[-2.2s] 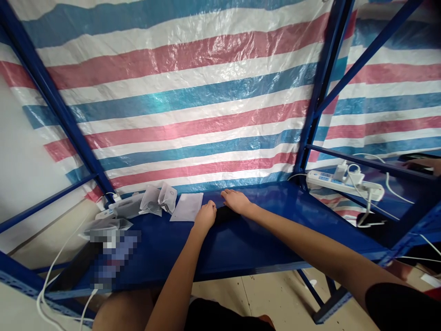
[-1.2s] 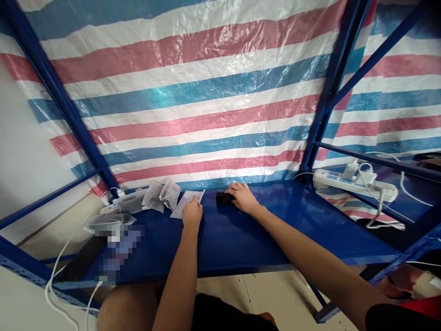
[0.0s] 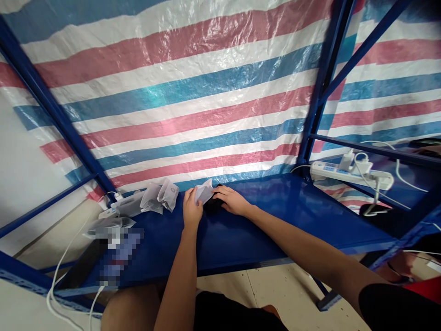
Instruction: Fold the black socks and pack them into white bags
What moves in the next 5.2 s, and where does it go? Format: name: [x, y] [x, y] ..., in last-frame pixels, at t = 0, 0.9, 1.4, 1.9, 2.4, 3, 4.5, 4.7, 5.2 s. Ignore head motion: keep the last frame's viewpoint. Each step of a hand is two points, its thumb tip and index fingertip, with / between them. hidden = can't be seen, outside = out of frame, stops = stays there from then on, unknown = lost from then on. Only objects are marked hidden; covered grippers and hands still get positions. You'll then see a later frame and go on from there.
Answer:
black sock: [214, 203] [214, 193] [217, 198] [218, 195] [208, 200] hidden hidden hidden hidden
white translucent zip bag: [203, 192] [200, 190] [211, 192] [213, 195] [209, 197] [205, 196] [188, 205] [168, 211] [160, 211]
left hand: [197, 200]/[197, 187] [205, 204]/[203, 184] [211, 209]/[214, 184] [210, 203]/[217, 188] [197, 201]/[205, 194] [219, 201]/[219, 198] [169, 202]/[171, 200] [150, 207]/[153, 205] [131, 207]/[134, 203]
right hand: [223, 204]/[212, 201] [218, 200]/[215, 191] [220, 197]/[208, 191] [215, 204]/[208, 204] [221, 203]/[216, 200] [221, 199]/[218, 200] [224, 188]/[224, 190] [222, 191]/[223, 194] [217, 198]/[219, 200]

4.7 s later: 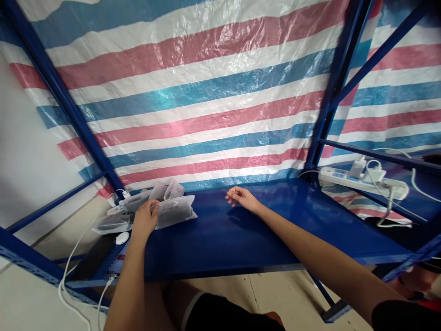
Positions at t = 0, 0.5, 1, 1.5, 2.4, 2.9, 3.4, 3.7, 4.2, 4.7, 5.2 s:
white translucent zip bag: [158, 191] [158, 191] [158, 191] [158, 191] [158, 191] [158, 191] [157, 184] [197, 165] [224, 193] [222, 192] [219, 193]
left hand: [158, 206]/[160, 204] [139, 205]/[143, 201] [130, 200]/[130, 199] [186, 215]/[191, 211] [186, 237]/[184, 248] [157, 195]/[152, 201] [152, 181]/[152, 183] [197, 181]/[200, 179] [216, 203]/[221, 202] [218, 200]/[221, 200] [208, 200]/[211, 199]
right hand: [228, 193]/[229, 196] [223, 200]/[225, 202] [216, 209]/[215, 209] [215, 208]/[213, 208] [216, 210]/[216, 210] [216, 209]/[215, 210] [218, 207]/[216, 209] [224, 200]/[222, 186] [239, 193]/[232, 192] [231, 199]/[226, 195] [235, 192]/[231, 194]

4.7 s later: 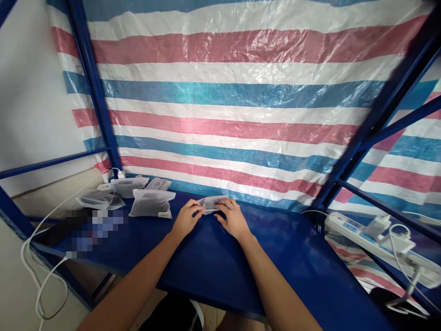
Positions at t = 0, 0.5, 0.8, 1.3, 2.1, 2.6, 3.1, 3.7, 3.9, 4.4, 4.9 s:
white translucent zip bag: [212, 203] [209, 203] [205, 203] [202, 203] [214, 205] [212, 207] [219, 197] [213, 210] [212, 209] [212, 207] [201, 202]
black sock with orange lettering: hidden hidden hidden hidden [212, 207] [213, 206] [224, 200] [214, 205] [212, 205] [216, 204] [244, 208]
left hand: [203, 210]/[207, 211] [194, 207]/[197, 207] [206, 214]/[209, 214] [209, 216]/[212, 215] [196, 206]/[199, 205] [199, 207]/[202, 207] [199, 205]/[196, 196] [205, 211]/[194, 220] [204, 209]/[194, 220] [204, 205]/[193, 214] [194, 200]/[188, 211]
right hand: [218, 213]/[214, 207] [225, 207]/[220, 207] [217, 213]/[209, 211] [214, 215]/[209, 216] [225, 208]/[225, 203] [224, 212]/[216, 203] [223, 206]/[227, 195] [213, 219]/[211, 216] [213, 217]/[210, 214] [215, 213]/[213, 209] [246, 202]/[233, 199]

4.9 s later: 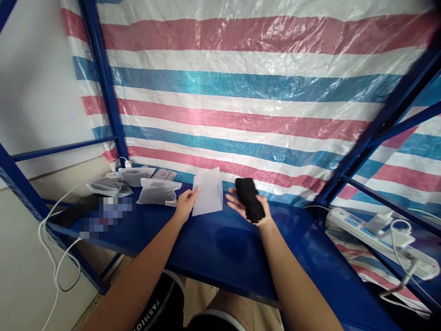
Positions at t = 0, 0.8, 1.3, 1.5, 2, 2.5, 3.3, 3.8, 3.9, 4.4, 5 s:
white translucent zip bag: [207, 191] [204, 204] [197, 202] stops
black sock with orange lettering: [249, 200] [244, 193] [231, 199] [232, 209] [233, 210] [220, 229] [241, 230] [245, 235] [241, 237] [260, 240] [286, 240]
left hand: [201, 190]/[194, 201] [209, 205]/[208, 202] [204, 202]/[208, 198] [217, 211]/[222, 203] [224, 222]/[228, 219] [199, 194]/[202, 193] [254, 256]/[259, 253] [214, 213]/[218, 211] [199, 211]/[205, 213] [194, 225]/[196, 218] [170, 183]/[175, 178]
right hand: [252, 194]/[238, 190] [241, 191]/[239, 192] [227, 206]/[232, 197] [241, 191]/[235, 200] [231, 205]/[233, 201] [250, 191]/[241, 194] [259, 205]/[264, 201] [263, 186]/[259, 186] [246, 193]/[246, 193] [252, 224]/[247, 204] [237, 202]/[238, 201]

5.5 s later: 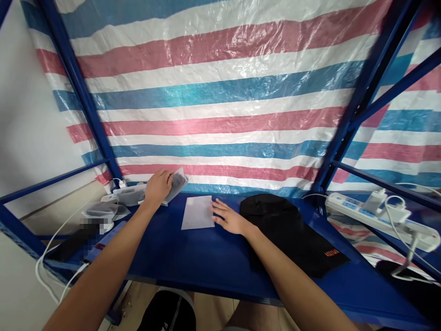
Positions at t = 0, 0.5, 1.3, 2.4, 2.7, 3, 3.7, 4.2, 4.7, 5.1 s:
black sock: hidden hidden hidden hidden [202, 195] [205, 201] [198, 193] [216, 191] [211, 196] [214, 196]
white translucent zip bag: [173, 186] [204, 195] [210, 198] [199, 199] [200, 197] [198, 199] [201, 196] [181, 189] [160, 231] [164, 230]
white translucent zip bag: [198, 212] [198, 232] stops
left hand: [172, 175]/[174, 174] [208, 197]/[214, 196] [191, 200]/[195, 199] [186, 198]/[190, 199] [184, 196]/[187, 197] [190, 202]/[197, 201] [189, 198]/[193, 199] [172, 188]/[173, 190] [156, 221]/[156, 214] [174, 230]/[174, 215]
right hand: [214, 218]/[208, 210] [215, 210]/[214, 211] [229, 201]/[228, 193] [210, 198]/[209, 198] [215, 199]/[213, 193] [209, 207]/[204, 196] [195, 207]/[197, 200] [217, 194]/[221, 195] [212, 194]/[214, 197] [215, 193]/[217, 195]

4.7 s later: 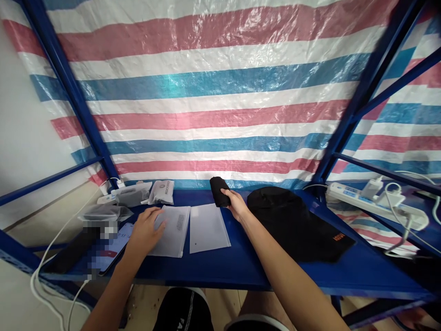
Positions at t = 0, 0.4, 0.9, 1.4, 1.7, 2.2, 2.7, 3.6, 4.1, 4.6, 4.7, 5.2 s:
black sock: [220, 191] [224, 191] [227, 190] [230, 189] [232, 189] [211, 205] [213, 204] [312, 189] [327, 200] [313, 211] [312, 216] [312, 216]
white translucent zip bag: [170, 231] [175, 230] [174, 252] [208, 213] [213, 222] [182, 221] stops
white translucent zip bag: [208, 228] [208, 228] [208, 228] [208, 228] [208, 228] [193, 240] stops
left hand: [165, 221]/[164, 213] [184, 228]/[181, 213] [170, 292]/[179, 252] [208, 231]/[214, 210] [226, 239]/[223, 220] [195, 239]/[193, 217] [206, 223]/[208, 216] [301, 266]/[298, 252] [260, 181]/[271, 179] [238, 201]/[241, 198] [218, 202]/[221, 198] [166, 229]/[169, 221]
right hand: [222, 190]/[222, 192] [224, 189]/[225, 191] [225, 188]/[226, 191] [228, 187]/[228, 191] [229, 186]/[229, 189] [219, 192]/[221, 197] [212, 202]/[216, 196] [287, 157]/[288, 155] unknown

